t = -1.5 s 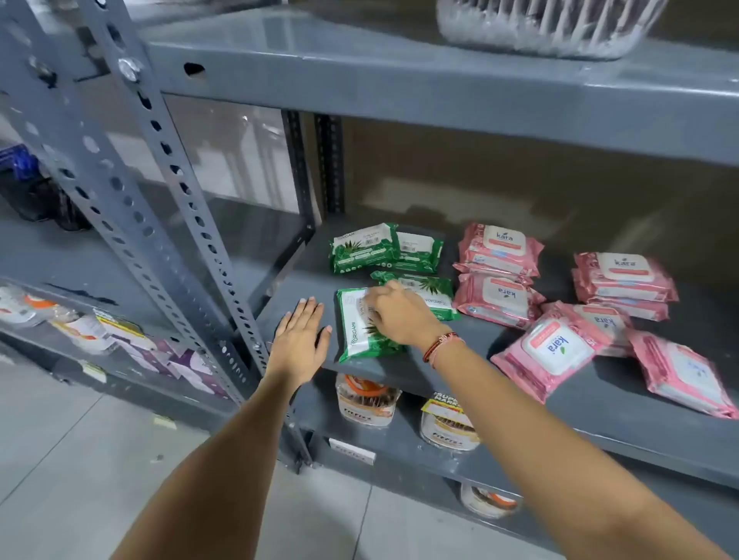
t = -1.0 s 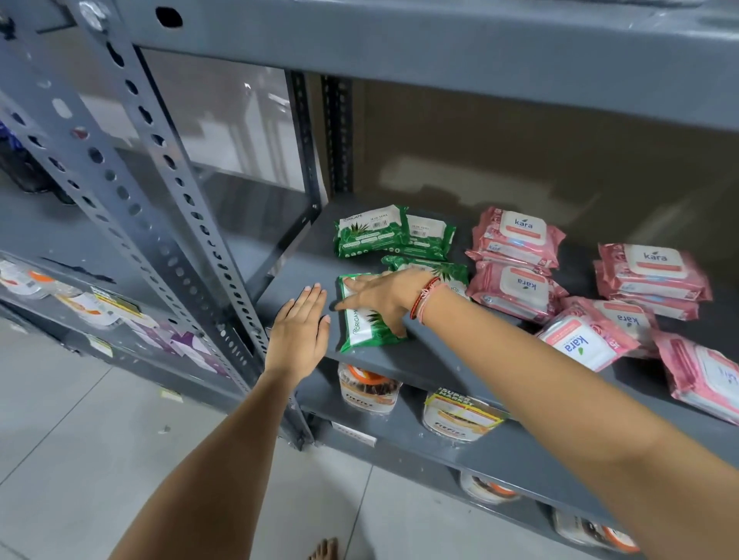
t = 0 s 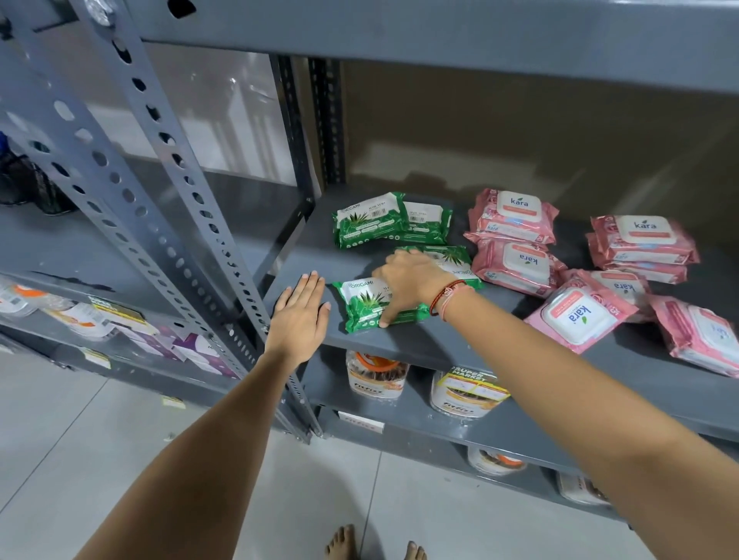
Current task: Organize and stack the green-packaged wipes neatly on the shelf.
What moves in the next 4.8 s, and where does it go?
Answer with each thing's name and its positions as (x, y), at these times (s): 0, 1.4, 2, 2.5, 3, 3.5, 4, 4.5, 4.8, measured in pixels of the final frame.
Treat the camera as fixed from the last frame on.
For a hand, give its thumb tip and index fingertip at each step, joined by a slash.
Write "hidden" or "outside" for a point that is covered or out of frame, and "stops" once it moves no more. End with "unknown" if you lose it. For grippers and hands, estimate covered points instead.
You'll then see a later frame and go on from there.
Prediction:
green aloe wipes pack: (379, 304) (366, 314) stops
green aloe wipes pack: (446, 262) (430, 271) (394, 272) (369, 289) (362, 290) (374, 286) (376, 278) (371, 284) (371, 283)
right hand: (376, 325)/(378, 275) (429, 295)/(425, 246) (399, 296)/(392, 239) (366, 310)/(363, 246) (375, 311)/(368, 245) (340, 271)/(393, 251) (358, 302)/(384, 267) (373, 310)/(358, 250) (373, 313)/(360, 249)

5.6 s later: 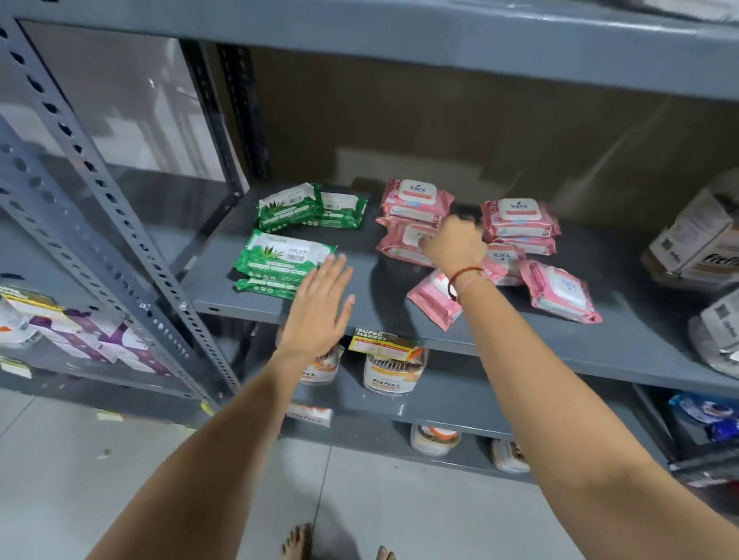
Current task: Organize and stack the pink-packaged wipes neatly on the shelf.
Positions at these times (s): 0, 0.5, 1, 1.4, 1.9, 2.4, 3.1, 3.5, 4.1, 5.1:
pink Kara wipes pack: (445, 294) (445, 287) (431, 296) (423, 299) (408, 307) (410, 294) (400, 295) (398, 304) stops
pink Kara wipes pack: (410, 241) (410, 241) (410, 241) (410, 241) (410, 241) (410, 241) (410, 241) (415, 240) (412, 234) (412, 275)
left hand: (351, 295)/(347, 268) (359, 308)/(357, 285) (358, 307)/(357, 283) (358, 308)/(357, 284) (357, 307)/(354, 290) (356, 308)/(355, 293) (353, 310)/(350, 293) (354, 310)/(352, 295) (354, 309)/(352, 292) (355, 307)/(352, 289)
right hand: (424, 239)/(448, 230) (414, 270)/(484, 263) (438, 291)/(466, 297) (425, 322)/(412, 273) (414, 297)/(430, 252) (398, 307)/(408, 266) (384, 308)/(399, 264) (413, 259)/(423, 227) (416, 250)/(419, 208) (398, 280)/(407, 234)

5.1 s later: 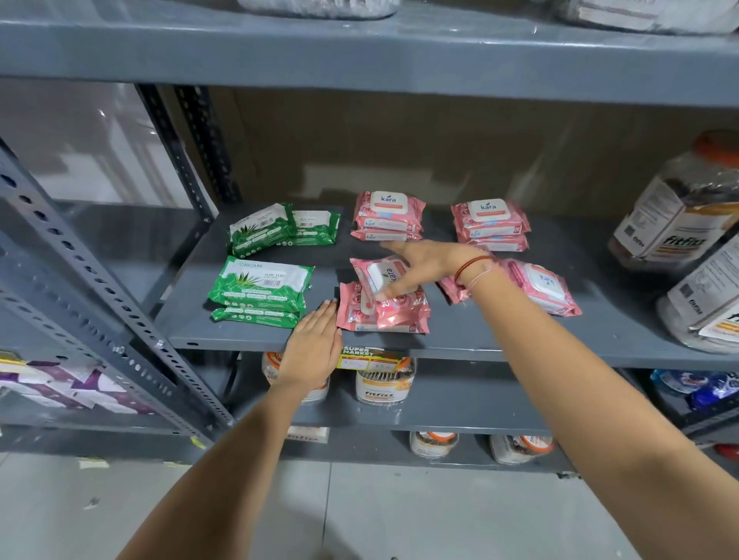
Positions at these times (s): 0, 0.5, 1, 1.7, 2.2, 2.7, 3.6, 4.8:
pink Kara wipes pack: (544, 288) (544, 288) (544, 288) (544, 288) (544, 288) (544, 288) (543, 288) (531, 323)
left hand: (337, 327)/(333, 308) (337, 329)/(332, 310) (336, 330)/(331, 313) (336, 328)/(334, 306) (370, 329)/(343, 277) (360, 325)/(342, 279) (493, 348)/(486, 305) (487, 355)/(457, 310)
right hand: (377, 296)/(382, 248) (412, 284)/(361, 271) (379, 308)/(393, 259) (398, 314)/(425, 252) (393, 315)/(399, 263) (400, 319)/(421, 284) (522, 300)/(528, 249) (539, 344)/(512, 296)

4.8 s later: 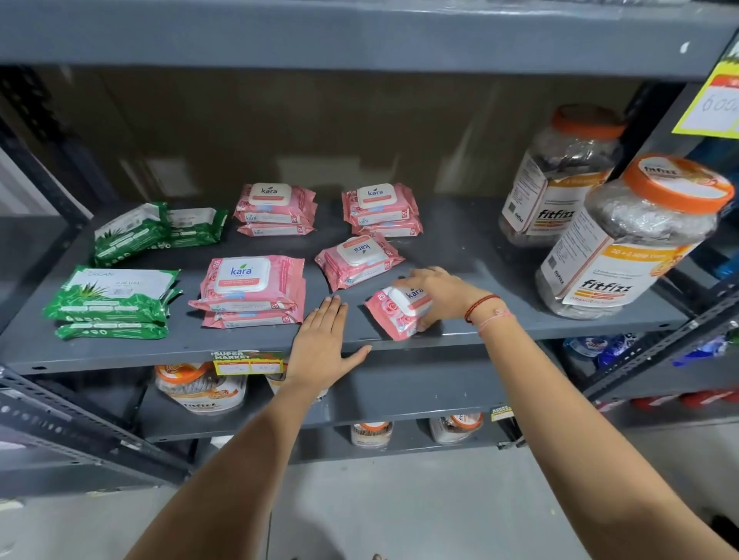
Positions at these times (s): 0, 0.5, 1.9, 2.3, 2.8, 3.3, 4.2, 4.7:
pink Kara wipes pack: (408, 306) (390, 298) (397, 307) stops
pink Kara wipes pack: (358, 260) (358, 260) (356, 255) (386, 258) (398, 277) (400, 279) (392, 279) (392, 281)
left hand: (368, 343)/(341, 299) (369, 342)/(339, 299) (367, 340)/(340, 304) (368, 341)/(339, 305) (368, 342)/(340, 301) (367, 342)/(341, 300) (368, 341)/(340, 302) (382, 324)/(342, 271)
right hand: (418, 326)/(395, 280) (388, 320)/(383, 270) (358, 275)/(337, 240) (389, 277)/(364, 244) (412, 288)/(389, 248) (387, 270)/(411, 270) (378, 283)/(397, 253) (395, 272)/(417, 236)

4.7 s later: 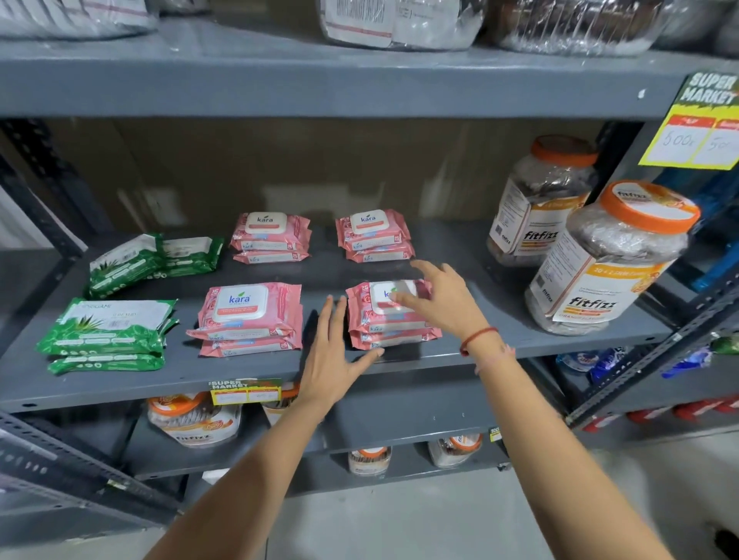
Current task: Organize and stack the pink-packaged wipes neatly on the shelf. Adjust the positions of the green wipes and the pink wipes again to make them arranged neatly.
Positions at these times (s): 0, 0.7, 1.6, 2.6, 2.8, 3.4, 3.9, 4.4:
green aloe wipes pack: (110, 327) (110, 327) (110, 327) (110, 327) (115, 326) (126, 323) (121, 319) (121, 319)
pink Kara wipes pack: (251, 344) (251, 344) (253, 341) (230, 335) stops
pink Kara wipes pack: (246, 309) (246, 309) (254, 309) (260, 303) stops
pink Kara wipes pack: (389, 305) (395, 298) (405, 296) stops
left hand: (381, 347)/(339, 296) (384, 332)/(360, 292) (251, 366)/(202, 311) (170, 329)/(147, 297) (96, 342)/(46, 301) (104, 361)/(66, 317) (38, 343)/(29, 324) (47, 356)/(56, 341)
right hand: (391, 296)/(411, 261) (411, 330)/(421, 279) (268, 359)/(288, 295) (265, 332)/(273, 286) (168, 339)/(172, 293) (144, 358)/(137, 309) (106, 276)/(121, 241) (138, 285)/(126, 239)

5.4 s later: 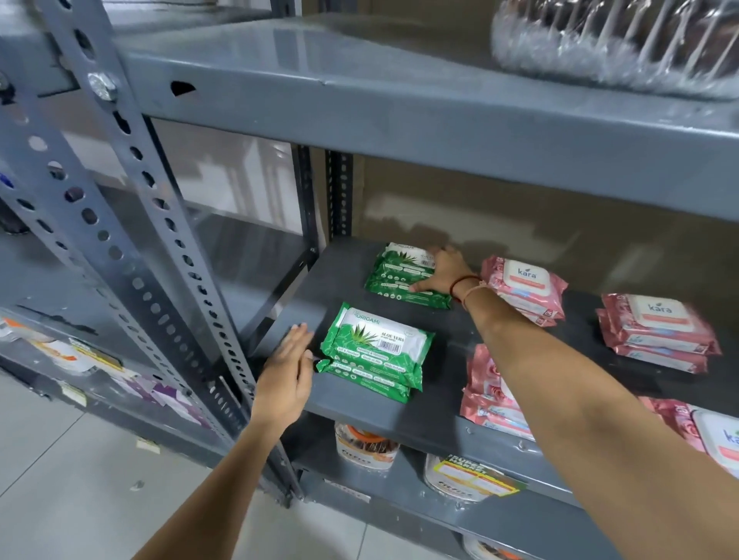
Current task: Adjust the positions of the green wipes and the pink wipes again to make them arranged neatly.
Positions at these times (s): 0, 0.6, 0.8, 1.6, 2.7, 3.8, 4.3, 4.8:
pink Kara wipes pack: (494, 376) (494, 376) (494, 376) (494, 376) (494, 376) (524, 385) (532, 387) (546, 394)
left hand: (306, 348)/(309, 328) (388, 296)/(384, 254) (382, 291)/(379, 254) (317, 358)/(320, 345) (341, 405)/(314, 363) (452, 461)/(438, 410) (461, 467)/(441, 410) (621, 521)/(620, 467)
right hand: (405, 291)/(428, 254) (427, 290)/(440, 256) (427, 292)/(436, 256) (381, 297)/(398, 249) (347, 378)/(362, 311) (487, 422)/(510, 356) (496, 422)/(517, 354) (670, 457)/(711, 400)

